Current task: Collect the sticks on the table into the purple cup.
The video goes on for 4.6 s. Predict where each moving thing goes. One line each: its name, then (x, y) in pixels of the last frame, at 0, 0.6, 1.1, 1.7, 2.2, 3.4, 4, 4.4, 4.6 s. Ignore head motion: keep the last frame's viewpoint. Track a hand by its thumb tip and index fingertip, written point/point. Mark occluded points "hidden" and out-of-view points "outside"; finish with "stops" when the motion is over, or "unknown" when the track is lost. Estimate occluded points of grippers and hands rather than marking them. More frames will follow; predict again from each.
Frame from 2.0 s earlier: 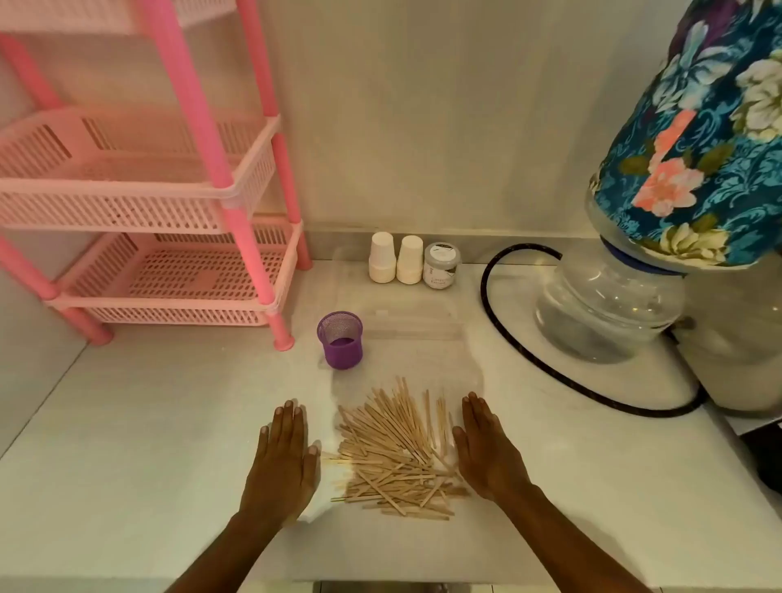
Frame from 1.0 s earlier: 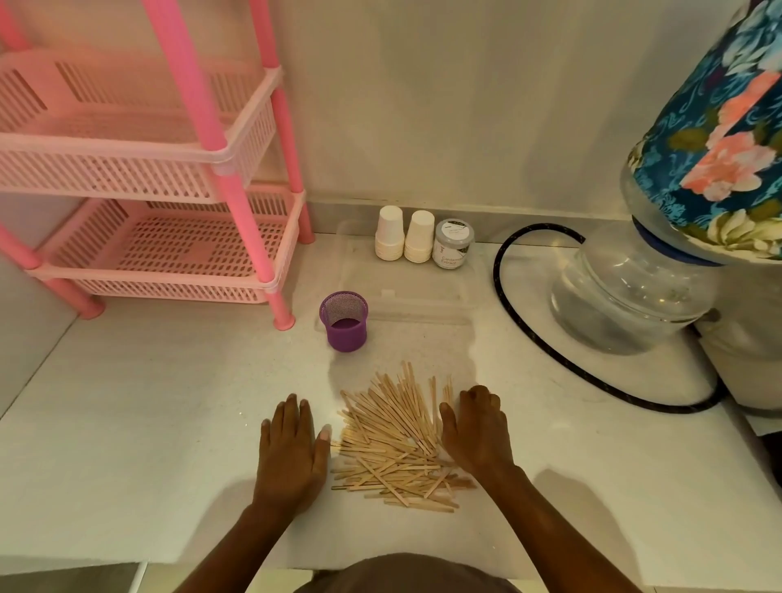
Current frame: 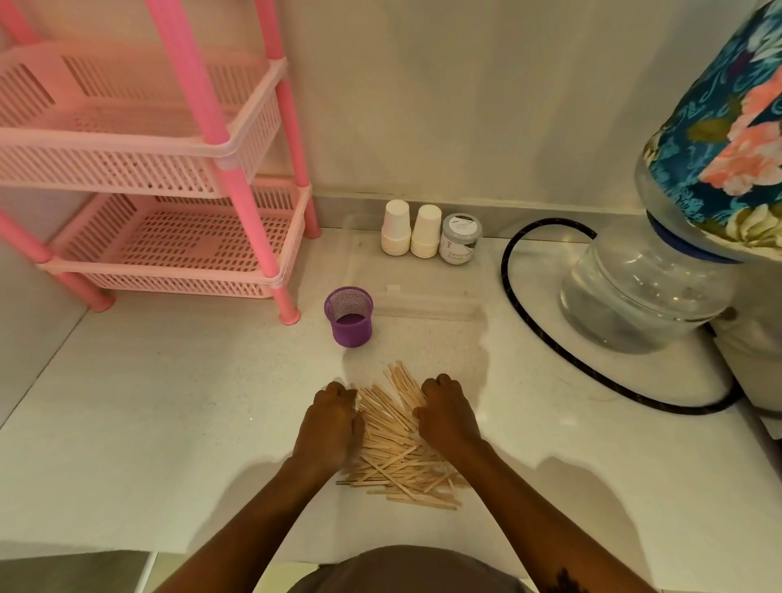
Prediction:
bunch of wooden sticks: (391, 407) (398, 408) (398, 399) (399, 391) (403, 384) (357, 265) (349, 306) stops
left hand: (365, 411)/(358, 392) (382, 417)/(376, 383) (387, 406)/(379, 382) (406, 398)/(387, 373) (402, 383)/(404, 363) (353, 270)/(351, 253) (341, 294)/(341, 278) (335, 293)/(337, 281) (344, 296)/(340, 288)
right hand: (415, 406)/(423, 393) (430, 416)/(424, 404) (413, 405)/(410, 400) (407, 405)/(399, 398) (406, 381)/(400, 370) (362, 271)/(361, 257) (358, 288)/(357, 278) (376, 289)/(376, 276) (390, 295)/(389, 281)

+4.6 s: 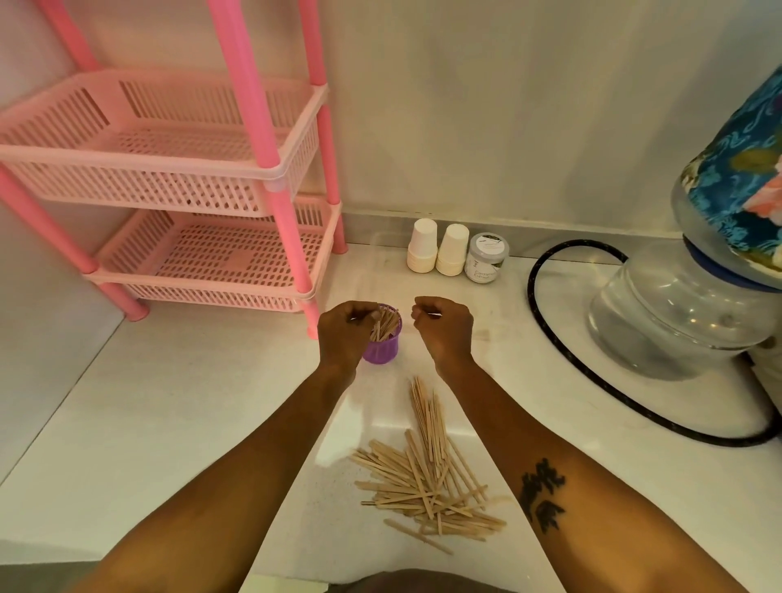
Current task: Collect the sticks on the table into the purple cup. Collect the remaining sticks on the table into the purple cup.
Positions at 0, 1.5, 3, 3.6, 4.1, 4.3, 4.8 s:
bunch of wooden sticks: hidden (417, 426) (413, 428) (412, 387) (411, 379) (413, 376) (416, 369)
left hand: (376, 314)/(372, 305) (406, 426)/(420, 412) (397, 424)/(402, 415) (397, 386)/(400, 378) (382, 373)/(384, 361) (384, 383)/(385, 374) (373, 376)/(382, 367)
right hand: (421, 314)/(420, 299) (431, 440)/(429, 423) (431, 429)/(428, 419) (430, 394)/(428, 386) (430, 387)/(430, 379) (431, 384)/(429, 377) (436, 375)/(436, 372)

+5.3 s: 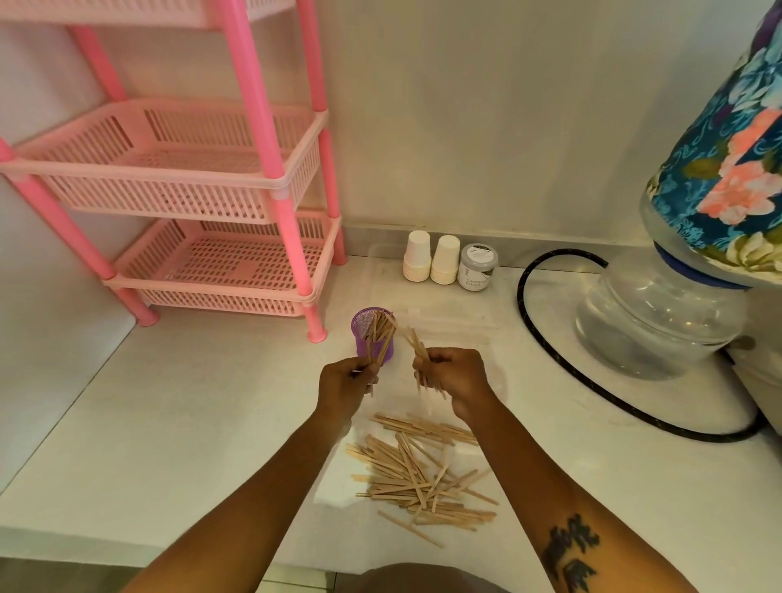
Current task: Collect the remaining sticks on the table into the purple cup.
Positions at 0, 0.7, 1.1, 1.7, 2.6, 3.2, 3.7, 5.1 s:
bunch of wooden sticks: (398, 353) (392, 341) (386, 310) (378, 287) (377, 322) hidden hidden hidden
left hand: (373, 369)/(375, 366) (385, 345)/(388, 340) (380, 318)/(383, 309) (372, 297)/(373, 289) (362, 311)/(364, 301) (397, 421)/(404, 401) (417, 434)/(422, 410) (406, 428)/(413, 423)
right hand: (416, 368)/(416, 364) (393, 344)/(393, 336) (384, 312)/(386, 305) (379, 292)/(378, 285) (401, 307)/(402, 296) (422, 404)/(427, 396) (421, 444)/(432, 417) (431, 438)/(425, 424)

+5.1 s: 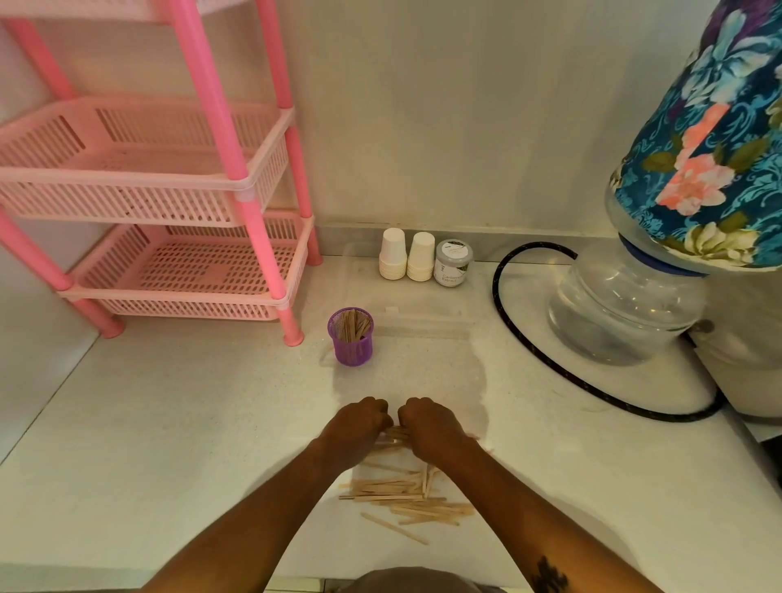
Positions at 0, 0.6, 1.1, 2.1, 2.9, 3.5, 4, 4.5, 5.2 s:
bunch of wooden sticks: (395, 435) (389, 436) (389, 435) (400, 371) (384, 331) (357, 284) (351, 322) (353, 322) hidden
left hand: (387, 428)/(393, 422) (380, 424)/(381, 421) (368, 428)/(382, 415) (388, 378)/(388, 371) (379, 333)/(376, 329) (350, 286)/(349, 278) (347, 305)/(344, 297) (336, 305)/(336, 301) (383, 442)/(362, 407)
right hand: (412, 436)/(405, 422) (414, 432)/(407, 428) (413, 428)/(408, 426) (401, 381)/(401, 371) (379, 338)/(380, 329) (352, 283)/(355, 278) (353, 306)/(356, 306) (384, 299)/(387, 287) (415, 408)/(426, 394)

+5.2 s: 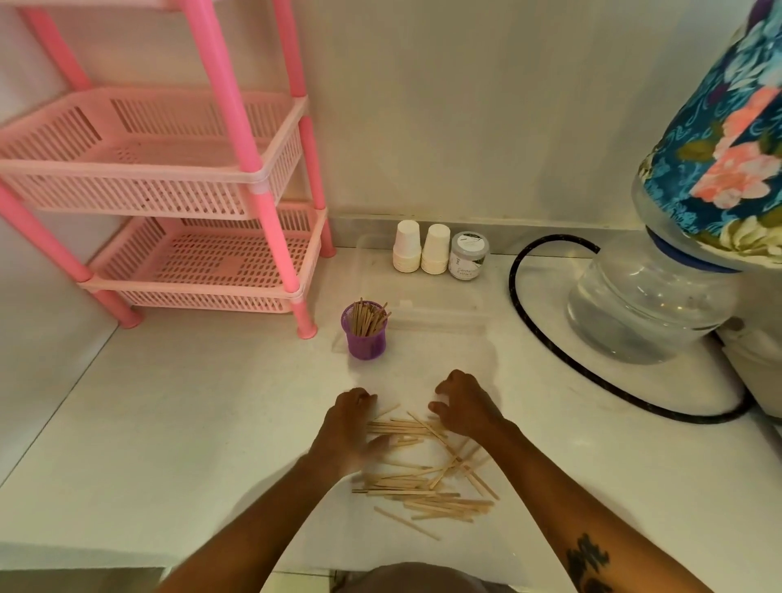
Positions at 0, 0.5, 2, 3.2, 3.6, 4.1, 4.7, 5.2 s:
bunch of wooden sticks: (403, 432) (413, 430) (413, 436) (405, 436) (404, 439) (400, 437) (397, 431) (388, 395)
left hand: (396, 438)/(376, 402) (400, 442)/(392, 417) (404, 452)/(396, 422) (393, 435)/(385, 424) (391, 436)/(384, 431) (370, 436)/(364, 433) (355, 432)/(354, 435) (370, 397)/(371, 407)
right hand: (429, 403)/(440, 390) (429, 443)/(440, 416) (437, 434)/(434, 423) (437, 429)/(430, 425) (441, 436)/(432, 437) (449, 440)/(437, 437) (457, 435)/(443, 424) (431, 408)/(431, 412)

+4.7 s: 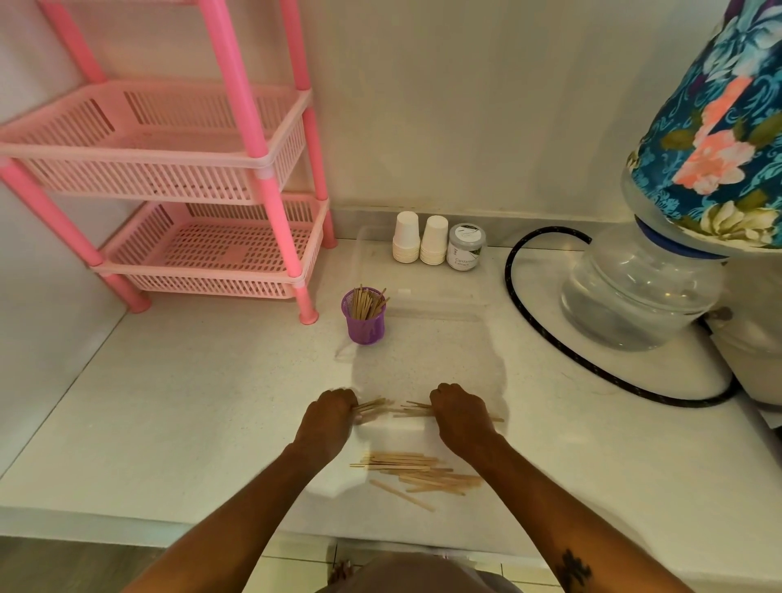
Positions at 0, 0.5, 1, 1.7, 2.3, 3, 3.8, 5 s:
bunch of wooden sticks: (393, 410) (386, 374) (387, 372) (397, 374) (391, 352) (378, 271) (366, 301) (366, 301)
left hand: (353, 410)/(353, 413) (368, 377)/(369, 386) (376, 355)/(382, 358) (392, 369)/(395, 373) (390, 353)/(387, 350) (372, 276)/(371, 264) (357, 294)/(355, 279) (336, 339)/(342, 329)
right hand: (451, 413)/(438, 403) (427, 388)/(426, 391) (403, 383)/(402, 388) (406, 367)/(401, 371) (393, 342)/(390, 342) (380, 270)/(387, 264) (381, 286)/(388, 277) (385, 356)/(387, 324)

